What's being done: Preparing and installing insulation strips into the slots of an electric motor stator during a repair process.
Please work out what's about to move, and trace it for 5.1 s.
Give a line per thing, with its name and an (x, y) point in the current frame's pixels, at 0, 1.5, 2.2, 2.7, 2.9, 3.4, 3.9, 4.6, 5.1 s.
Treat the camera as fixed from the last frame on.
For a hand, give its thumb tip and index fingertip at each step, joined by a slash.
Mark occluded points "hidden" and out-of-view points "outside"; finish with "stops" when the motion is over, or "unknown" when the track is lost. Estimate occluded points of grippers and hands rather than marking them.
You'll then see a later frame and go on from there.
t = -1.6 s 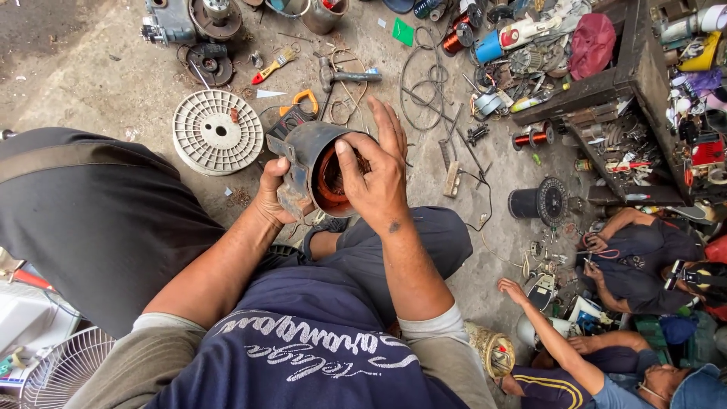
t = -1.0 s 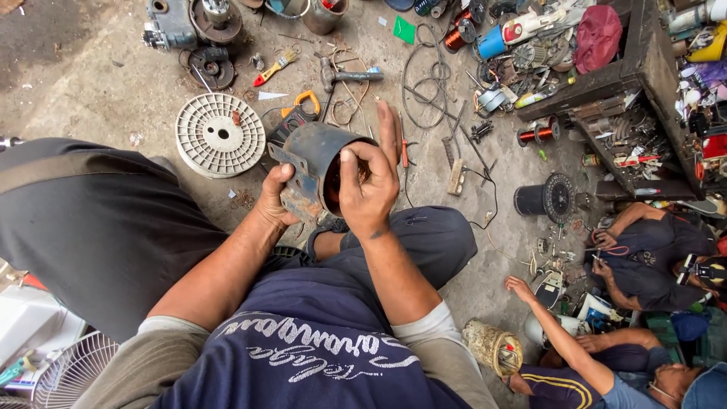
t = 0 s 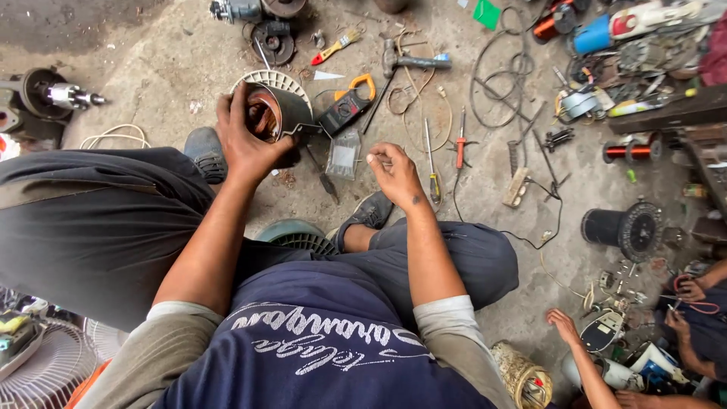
short thin wire piece: hidden hidden hidden hidden (364, 166) (356, 176) (354, 194) (315, 149) (326, 150)
left hand: (292, 141)/(244, 82) (286, 203)/(277, 203) (253, 167)/(259, 167) (284, 191)/(283, 187) (248, 155)/(256, 159) (217, 156)/(221, 157) (233, 177)/(228, 178) (209, 143)/(210, 144) (213, 123)/(206, 121)
right hand: (371, 159)/(372, 153) (401, 66)/(400, 64) (433, 124)/(436, 133) (372, 153)/(373, 156) (365, 195)/(363, 193) (366, 204)/(362, 203) (365, 202)/(363, 203) (335, 162)/(328, 158) (330, 144)/(319, 139)

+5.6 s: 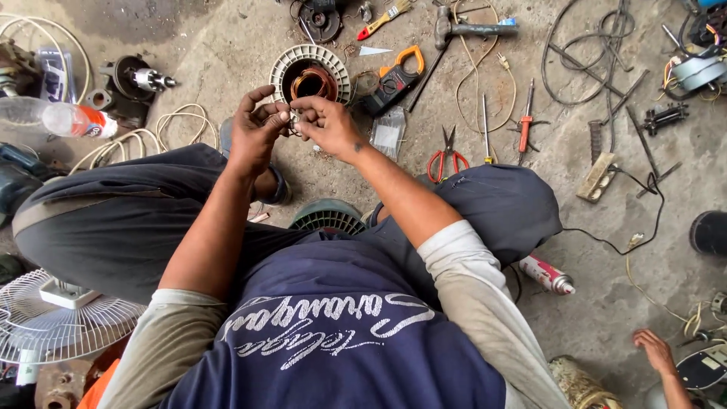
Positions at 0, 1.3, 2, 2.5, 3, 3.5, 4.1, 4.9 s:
short thin wire piece: (291, 115) (307, 131) (355, 83) (341, 72) (333, 73) (325, 75) (325, 82) (331, 83)
left hand: (285, 114)/(269, 90) (301, 135)/(302, 136) (269, 95)/(265, 67) (330, 70)/(332, 68) (325, 75)/(327, 73) (323, 75)/(323, 69) (326, 82)/(322, 78) (324, 89)/(325, 86)
right hand: (300, 127)/(295, 108) (314, 131)/(313, 128) (357, 91)/(355, 83) (346, 79)/(346, 64) (340, 79)/(340, 71) (326, 82)/(329, 70) (327, 79)/(326, 71) (336, 83)/(337, 81)

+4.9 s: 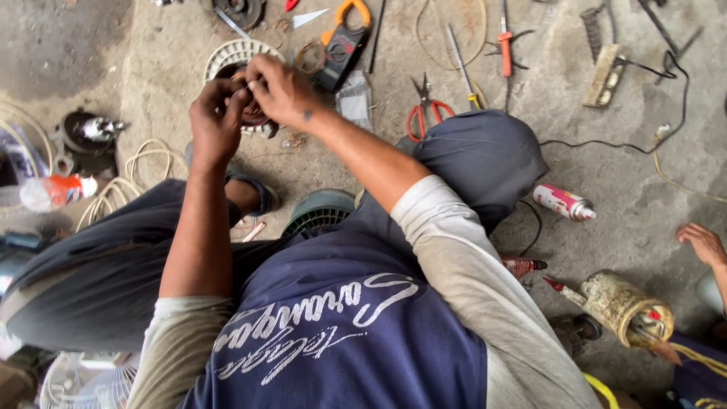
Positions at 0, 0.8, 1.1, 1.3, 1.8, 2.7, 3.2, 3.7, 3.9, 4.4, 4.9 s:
left hand: (242, 98)/(242, 94) (238, 94)/(236, 93) (238, 93)/(236, 93) (240, 96)/(239, 95) (185, 96)/(170, 83) (171, 67)/(166, 44) (230, 137)/(202, 105) (262, 142)/(250, 136) (258, 133)/(257, 133) (265, 135)/(267, 137) (240, 114)/(244, 111)
right hand: (255, 85)/(255, 82) (259, 86)/(259, 82) (255, 99)/(249, 81) (253, 96)/(249, 88) (305, 36)/(302, 28) outside (290, 115)/(280, 96) (294, 158)/(297, 151) (292, 159)/(295, 158) (281, 146)/(278, 146) (265, 170)/(273, 153)

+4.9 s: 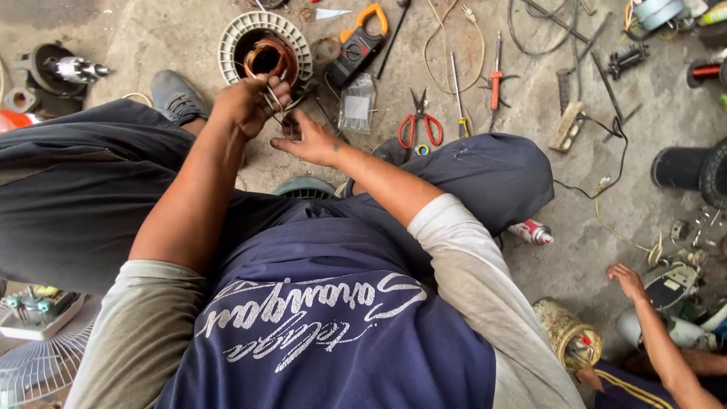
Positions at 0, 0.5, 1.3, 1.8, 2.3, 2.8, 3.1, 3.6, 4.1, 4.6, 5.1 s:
motor stator with copper windings in metal housing: (267, 61) (267, 61) (267, 61) (267, 61) (267, 61) (267, 61) (267, 61) (267, 61) (267, 61) (267, 61) (287, 77)
left hand: (262, 78)/(265, 77) (245, 68)/(255, 64) (256, 65)/(259, 54) (255, 57)/(250, 48) (282, 85)/(280, 61) (287, 75)/(273, 59) (277, 62)/(263, 29) (296, 83)/(294, 62) (278, 77)/(274, 53) (249, 75)/(233, 51) (278, 115)/(245, 49)
right hand: (276, 142)/(286, 128) (336, 130)/(330, 138) (285, 111)/(283, 106) (295, 78)/(295, 76) (299, 70)/(298, 66) (304, 73)/(296, 60) (319, 91)/(295, 62) (325, 79)/(323, 77) (295, 89)/(298, 88) (355, 53)/(348, 41) (318, 115)/(314, 58)

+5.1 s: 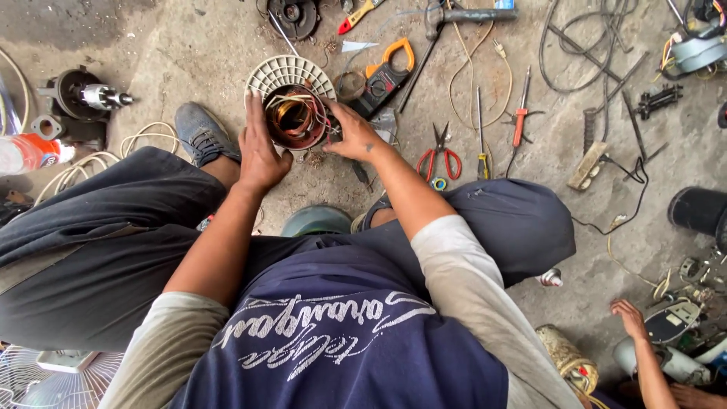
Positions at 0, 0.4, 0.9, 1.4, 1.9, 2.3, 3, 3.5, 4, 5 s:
motor stator with copper windings in metal housing: (296, 117) (292, 121) (292, 121) (292, 121) (292, 121) (292, 121) (292, 121) (292, 121) (291, 123) (290, 133)
left hand: (286, 153)/(256, 94) (307, 150)/(285, 96) (305, 149)/(291, 122) (301, 147)/(286, 129) (289, 140)/(282, 106) (291, 138)/(281, 137) (275, 131)/(270, 110) (294, 125)/(285, 123) (287, 125)/(263, 87) (268, 132)/(261, 103)
right hand: (327, 151)/(323, 97) (313, 127)/(309, 119) (310, 138)/(297, 127) (334, 132)/(340, 118) (298, 126)/(298, 119) (310, 104)/(306, 92) (296, 127)/(287, 113) (317, 129)/(305, 127) (305, 148)/(299, 128) (298, 177)/(299, 135)

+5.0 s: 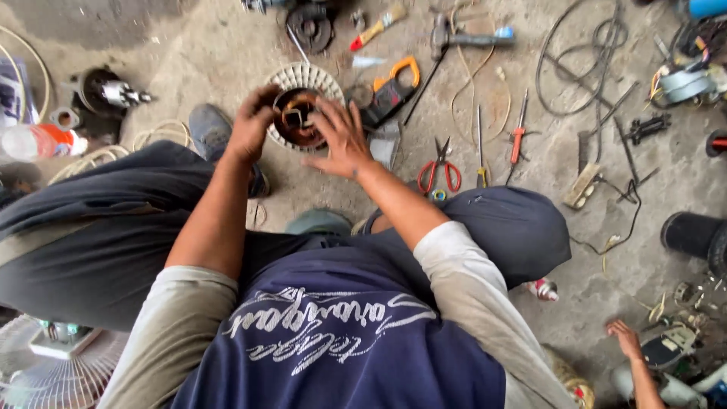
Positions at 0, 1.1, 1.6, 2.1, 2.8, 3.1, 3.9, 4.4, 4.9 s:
motor stator with copper windings in metal housing: (300, 118) (305, 120) (311, 123) (295, 108) (285, 109) (285, 109) (286, 95) (291, 95) (289, 105)
left hand: (280, 114)/(275, 86) (296, 160)/(278, 99) (274, 106)/(307, 125) (253, 101)/(294, 131) (267, 169)/(260, 164) (274, 151)/(265, 141) (270, 124)/(272, 116) (261, 124)/(269, 117) (299, 154)/(296, 118)
right hand: (304, 162)/(308, 121) (339, 145)/(339, 134) (335, 83)/(338, 109) (330, 108)/(333, 103) (340, 114)/(340, 109) (344, 131)/(343, 125) (304, 144)/(301, 123) (304, 126)/(300, 119) (312, 120)/(307, 112)

